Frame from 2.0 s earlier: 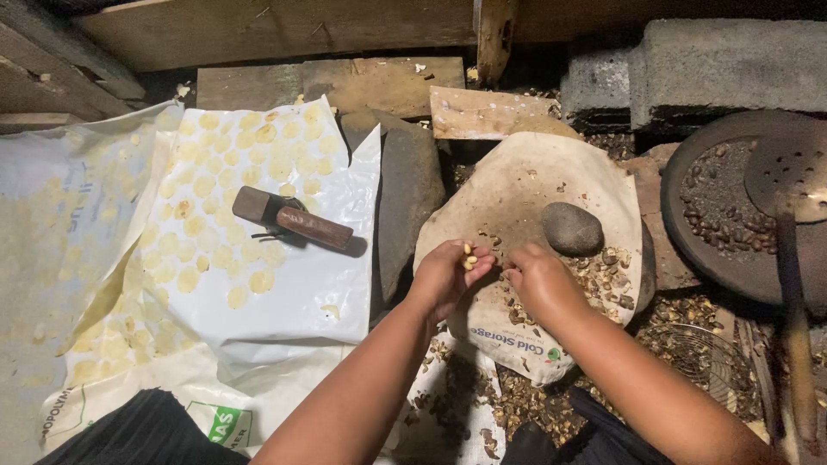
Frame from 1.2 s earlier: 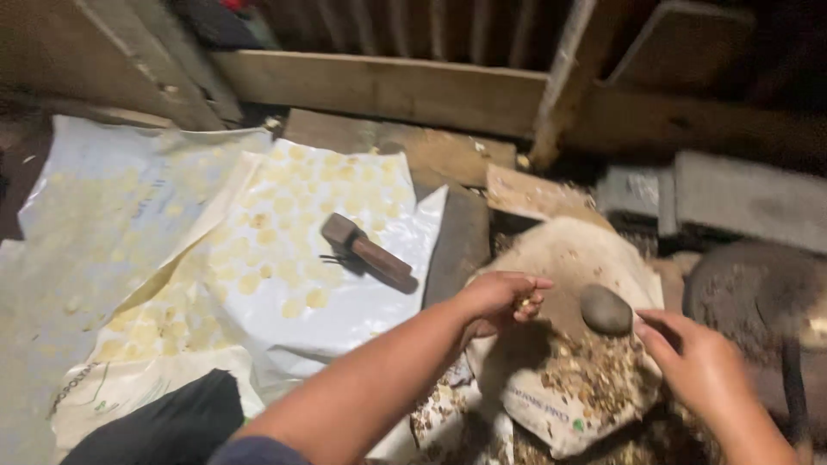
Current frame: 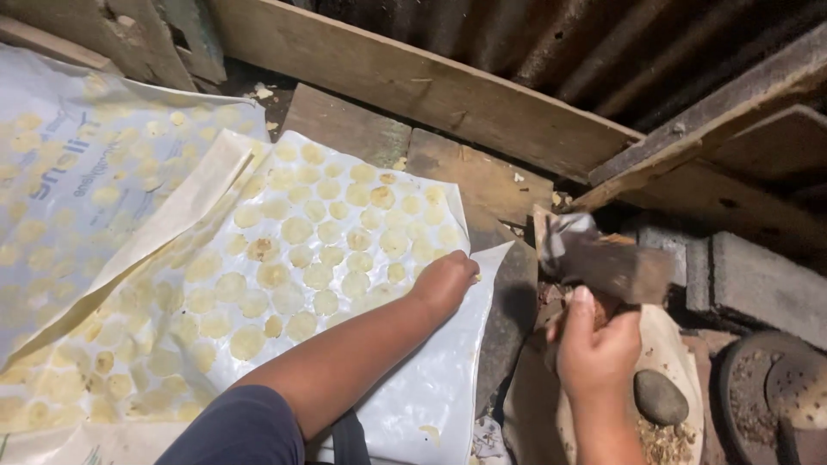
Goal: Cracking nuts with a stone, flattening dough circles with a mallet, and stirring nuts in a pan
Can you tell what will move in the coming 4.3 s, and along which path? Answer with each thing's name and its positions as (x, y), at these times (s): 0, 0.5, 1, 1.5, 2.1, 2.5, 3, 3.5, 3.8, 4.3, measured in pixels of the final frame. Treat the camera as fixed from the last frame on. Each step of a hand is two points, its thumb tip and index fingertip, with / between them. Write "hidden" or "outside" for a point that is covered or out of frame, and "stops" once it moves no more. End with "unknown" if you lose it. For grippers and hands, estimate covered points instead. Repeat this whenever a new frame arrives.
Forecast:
wooden-handled metal mallet: (607, 274) (526, 271) (593, 265) (550, 263) (490, 280) (575, 271) (471, 281) (460, 248) (467, 240) (528, 265)
white plastic sheet with yellow discs: (349, 278) (349, 278) (349, 278) (349, 278) (349, 278) (349, 278) (339, 307) (339, 302) (340, 293) (343, 293)
left hand: (472, 280)/(471, 280) (392, 274)/(397, 267) (470, 286)/(477, 276) (440, 278)/(447, 256) (384, 260)/(385, 258) (448, 293)/(449, 291) (399, 308)/(386, 259) (373, 266)/(371, 254) (360, 261)/(369, 252) (439, 290)/(458, 269)
right hand: (581, 295)/(593, 286) (502, 295)/(522, 312) (572, 287)/(578, 280) (543, 286)/(548, 306) (470, 303)/(498, 307) (559, 296)/(561, 286) (456, 308)/(477, 320) (452, 272)/(477, 274) (463, 262)/(488, 264) (524, 294)/(533, 303)

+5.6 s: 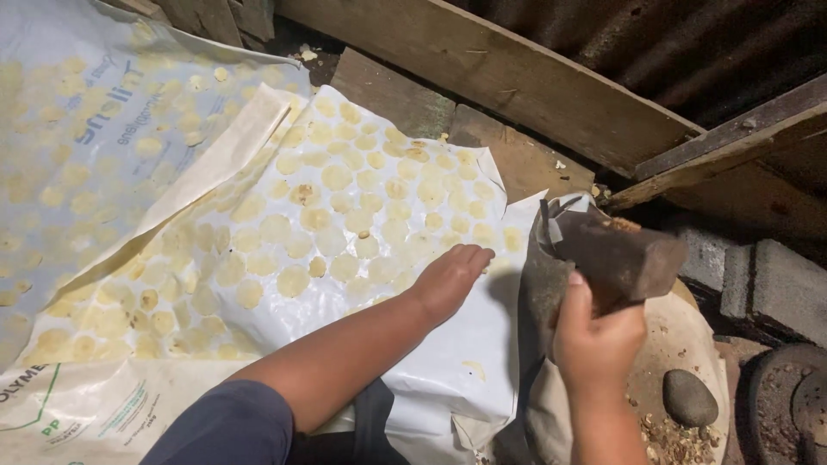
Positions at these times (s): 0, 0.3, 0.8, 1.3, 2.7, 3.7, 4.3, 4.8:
wooden-handled metal mallet: (614, 262) (510, 271) (462, 287) (531, 213) (479, 249) (500, 328) stops
white plastic sheet with yellow discs: (375, 265) (375, 265) (375, 265) (389, 267) (394, 266) (418, 243) (411, 239) (411, 239)
cream plastic sack with green logo: (129, 351) (129, 351) (129, 351) (129, 351) (129, 351) (129, 351) (228, 347) (223, 340)
left hand: (477, 275)/(491, 257) (437, 277)/(445, 269) (398, 261)/(415, 223) (399, 236)/(366, 198) (386, 254)/(367, 220) (399, 238)/(373, 200) (150, 220)/(148, 227) (99, 187)/(32, 184)
right hand: (577, 280)/(583, 274) (501, 297)/(519, 302) (462, 313)/(488, 308) (510, 240)/(537, 256) (474, 274)/(502, 286) (502, 348)/(521, 341) (503, 346)/(520, 339) (501, 353)/(521, 336)

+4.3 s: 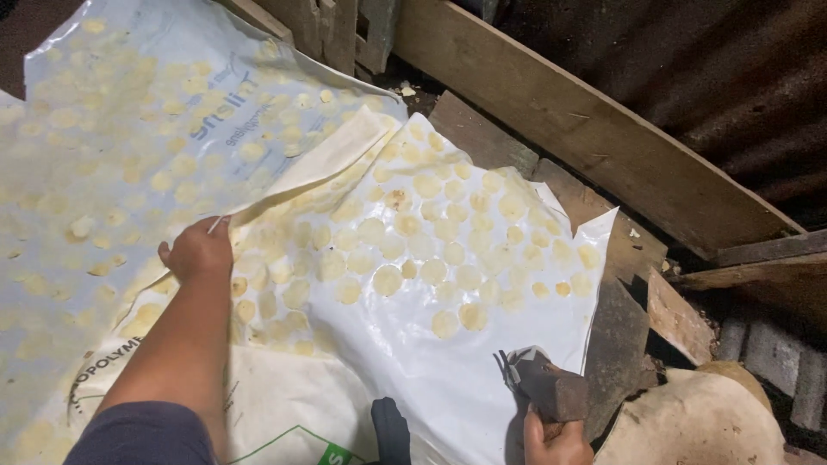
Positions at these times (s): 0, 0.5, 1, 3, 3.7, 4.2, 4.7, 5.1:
wooden-handled metal mallet: (550, 391) (550, 394) (551, 380) (592, 436) stops
white plastic sheet with yellow discs: (459, 284) (459, 284) (454, 285) outside stops
cream plastic sack with green logo: (265, 355) (263, 347) (248, 327) stops
left hand: (225, 219)/(220, 224) (195, 182)/(141, 170) (403, 251)/(382, 203) outside outside outside outside outside
right hand: (538, 415)/(556, 412) (535, 423)/(557, 408) (530, 407)/(547, 406) outside outside outside outside outside

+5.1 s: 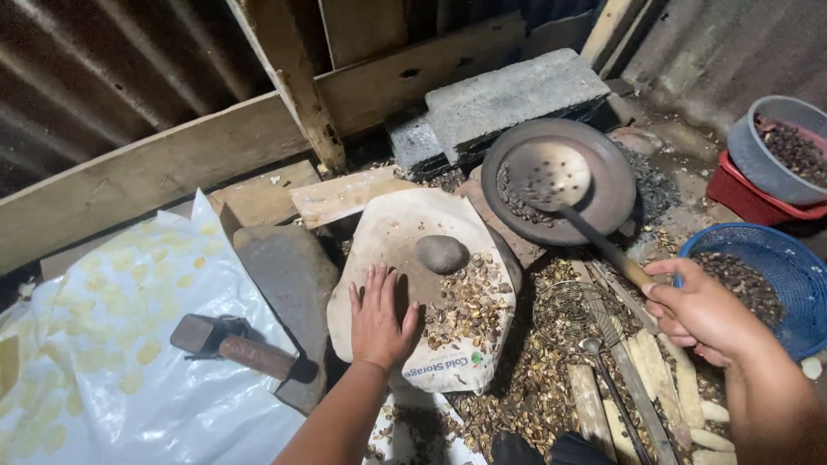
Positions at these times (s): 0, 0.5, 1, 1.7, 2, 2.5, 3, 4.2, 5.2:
round grey stone: (442, 253) (442, 253) (442, 253) (442, 253) (442, 253) (442, 253) (442, 253) (442, 253) (422, 290)
long-handled perforated ladle: (575, 220) (586, 215) (582, 218) (578, 219) (569, 218) (511, 252) (648, 189) (563, 206) (563, 206)
left hand: (414, 304)/(391, 271) (412, 303)/(393, 274) (411, 303)/(392, 273) (411, 304)/(391, 274) (412, 304)/(390, 274) (424, 309)/(371, 266) (410, 317)/(398, 294) (408, 310)/(403, 300) (405, 308)/(394, 299)
right hand: (651, 289)/(643, 271) (661, 285)/(657, 269) (654, 287)/(652, 271) (657, 288)/(652, 272) (659, 289)/(653, 270) (632, 367)/(620, 317) (685, 273)/(690, 242) (523, 269)/(513, 240) (408, 301)/(417, 275)

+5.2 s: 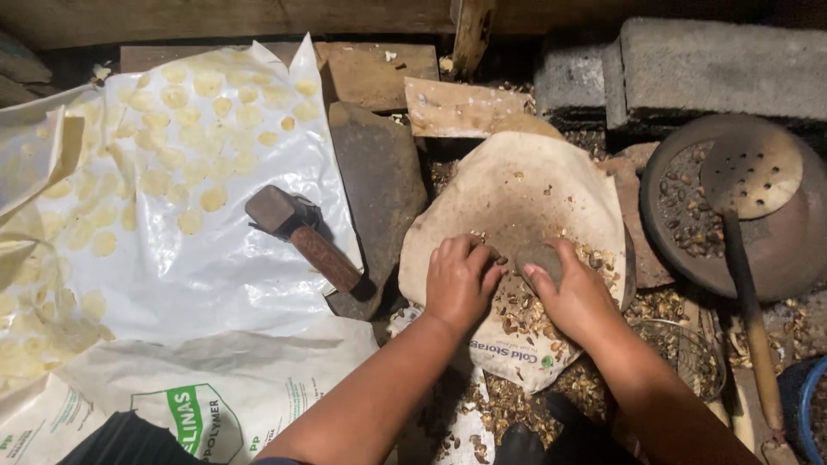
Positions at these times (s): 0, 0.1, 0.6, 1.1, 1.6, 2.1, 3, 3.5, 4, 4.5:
round grey stone: (539, 264) (540, 257) (538, 265) (518, 280) (487, 265) (501, 265) (466, 264) (475, 262) (476, 249) (480, 255)
left hand: (501, 268)/(494, 253) (495, 268)/(490, 247) (474, 267)/(470, 258) (475, 267)/(471, 262) (471, 263)/(467, 259) (465, 268)/(467, 259) (435, 263)/(440, 246) (469, 303)/(472, 295) (448, 261)/(448, 237) (464, 269)/(468, 255)
right hand: (522, 270)/(538, 243) (527, 267)/(541, 241) (526, 267)/(546, 250) (515, 296)/(519, 266) (488, 281)/(499, 250) (499, 273)/(513, 242) (475, 277)/(478, 243) (486, 271)/(484, 243) (483, 266)/(490, 234) (492, 262)/(501, 231)

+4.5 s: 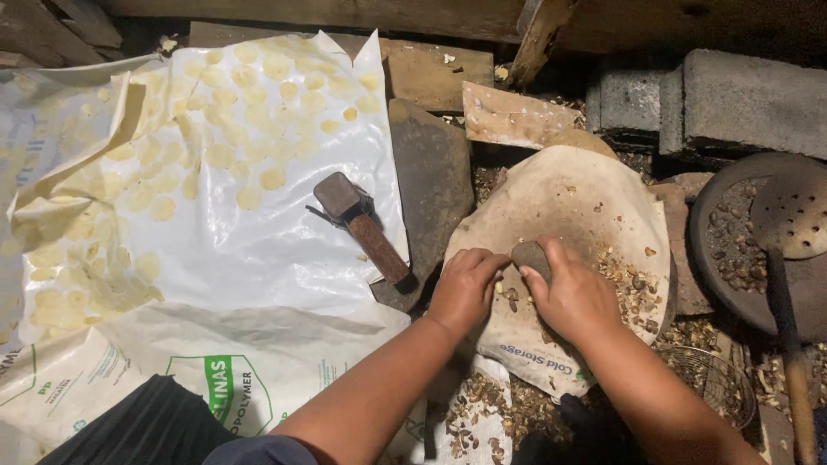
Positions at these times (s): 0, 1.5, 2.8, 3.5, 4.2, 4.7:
round grey stone: (531, 261) (532, 314) (613, 302) stops
beige Cold Storage cloth bag: (560, 265) (560, 265) (542, 264) (561, 260) (569, 258) (571, 268)
left hand: (503, 274)/(508, 260) (511, 350)/(493, 255) (452, 359)/(461, 296) (499, 380)/(517, 333) (439, 397)/(426, 359) (446, 317)/(445, 313)
right hand: (532, 270)/(544, 241) (525, 321)/(543, 289) (554, 338)/(569, 295) (527, 309)/(525, 286) (536, 320)/(535, 298) (583, 309)/(597, 276)

